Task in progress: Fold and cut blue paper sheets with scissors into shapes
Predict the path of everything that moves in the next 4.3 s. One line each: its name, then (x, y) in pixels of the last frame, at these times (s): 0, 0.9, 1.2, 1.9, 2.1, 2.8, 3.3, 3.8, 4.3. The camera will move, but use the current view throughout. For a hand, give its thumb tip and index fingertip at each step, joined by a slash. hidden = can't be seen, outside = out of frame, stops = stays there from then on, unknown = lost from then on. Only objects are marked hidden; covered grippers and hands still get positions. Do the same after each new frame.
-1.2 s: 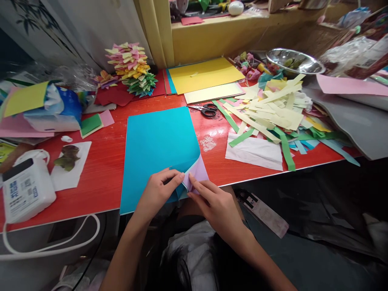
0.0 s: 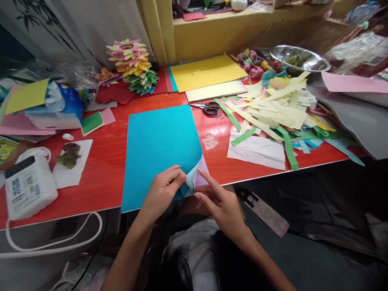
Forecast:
left hand: (188, 173)/(181, 189) (187, 175)/(185, 186) (191, 178)/(190, 184) (200, 189)/(197, 184) (196, 183)/(195, 184) (195, 183)/(194, 183) (199, 186)/(197, 184) (195, 183)/(197, 182) (190, 181)/(197, 183)
right hand: (196, 194)/(196, 171) (206, 185)/(201, 186) (208, 184)/(200, 183) (213, 188)/(203, 180) (212, 192)/(203, 179) (213, 183)/(203, 179) (214, 185)/(203, 179) (215, 182)/(203, 179) (215, 182)/(205, 187)

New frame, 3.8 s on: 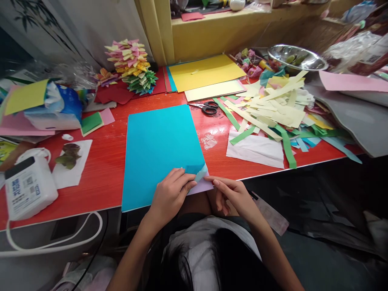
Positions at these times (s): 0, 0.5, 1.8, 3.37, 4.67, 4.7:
stack of blue and purple paper sheets: (162, 152) (163, 153) (183, 168) (225, 151) (168, 166) (168, 166)
left hand: (195, 182)/(196, 181) (190, 180)/(196, 182) (197, 205)/(198, 180) unknown
right hand: (214, 181)/(202, 178) (214, 181)/(204, 186) (227, 188)/(233, 204) (269, 179)/(263, 172) (173, 208)/(170, 246) (174, 206)/(170, 244)

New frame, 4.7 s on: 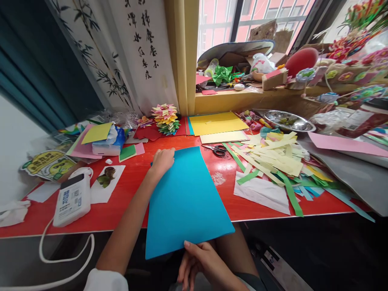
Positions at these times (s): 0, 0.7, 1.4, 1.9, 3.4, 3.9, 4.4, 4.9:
stack of blue and purple paper sheets: (184, 196) (183, 189) (182, 186) stops
left hand: (173, 156)/(174, 155) (199, 193)/(201, 183) (194, 208)/(192, 215) (205, 229)/(203, 220) (206, 220)/(208, 218) (205, 220)/(207, 218) (205, 220)/(208, 218) (204, 219)/(207, 214)
right hand: (186, 234)/(178, 279) (180, 239)/(178, 254) (214, 231)/(209, 233) (212, 217)/(214, 224) (208, 212)/(213, 221) stops

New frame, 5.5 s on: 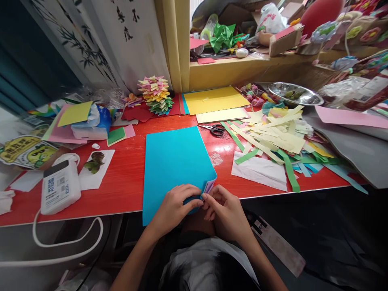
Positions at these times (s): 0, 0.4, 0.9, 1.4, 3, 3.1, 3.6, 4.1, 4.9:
stack of blue and purple paper sheets: (176, 167) (176, 167) (176, 167) (177, 166) (177, 159) stops
bright yellow paper sheet: (215, 99) (215, 99) (215, 99) (215, 99) (210, 85) (210, 84) (214, 89) (209, 88) (207, 89)
teal-blue paper sheet: (186, 105) (186, 105) (186, 105) (186, 105) (186, 105) (186, 105) (203, 86) (201, 92) (202, 92)
left hand: (203, 201)/(204, 198) (202, 199)/(204, 200) (203, 200)/(204, 200) (209, 202)/(207, 198) (184, 101)/(187, 103) (186, 101)/(188, 103) unknown
right hand: (203, 194)/(209, 202) (204, 194)/(210, 202) (204, 195)/(210, 203) (211, 201)/(216, 211) (207, 108)/(205, 105) (207, 108)/(205, 106) (212, 99)/(210, 101) (208, 109)/(207, 104) (216, 98)/(216, 102)

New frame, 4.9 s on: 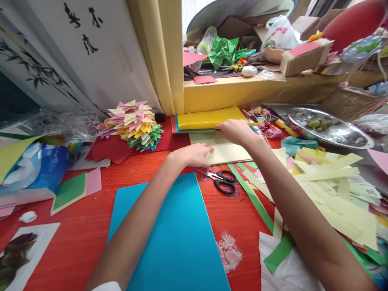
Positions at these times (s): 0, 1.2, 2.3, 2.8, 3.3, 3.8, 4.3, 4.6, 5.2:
stack of blue and purple paper sheets: (162, 238) (162, 238) (162, 238) (162, 238) (162, 238) (159, 243) (162, 257) stops
bright yellow paper sheet: (209, 119) (210, 121) (211, 122) (224, 139) stops
teal-blue paper sheet: (203, 130) (203, 132) (199, 137) (179, 136) stops
pale cream paper sheet: (222, 150) (229, 150) (232, 151) (230, 155) stops
left hand: (211, 168)/(214, 157) (214, 150)/(221, 147) (217, 159)/(218, 160) (236, 205)/(237, 204) outside outside outside outside outside
right hand: (221, 131)/(220, 134) (226, 128)/(227, 133) (223, 136)/(222, 135) (220, 111)/(220, 145) unknown

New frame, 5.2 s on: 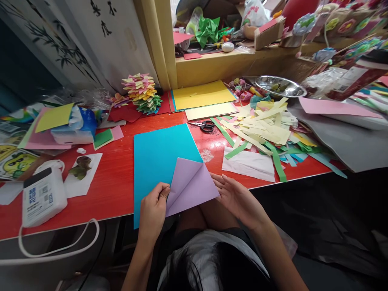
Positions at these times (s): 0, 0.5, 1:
right hand: (220, 174)/(207, 172) (220, 175)/(208, 172) (216, 184)/(205, 170)

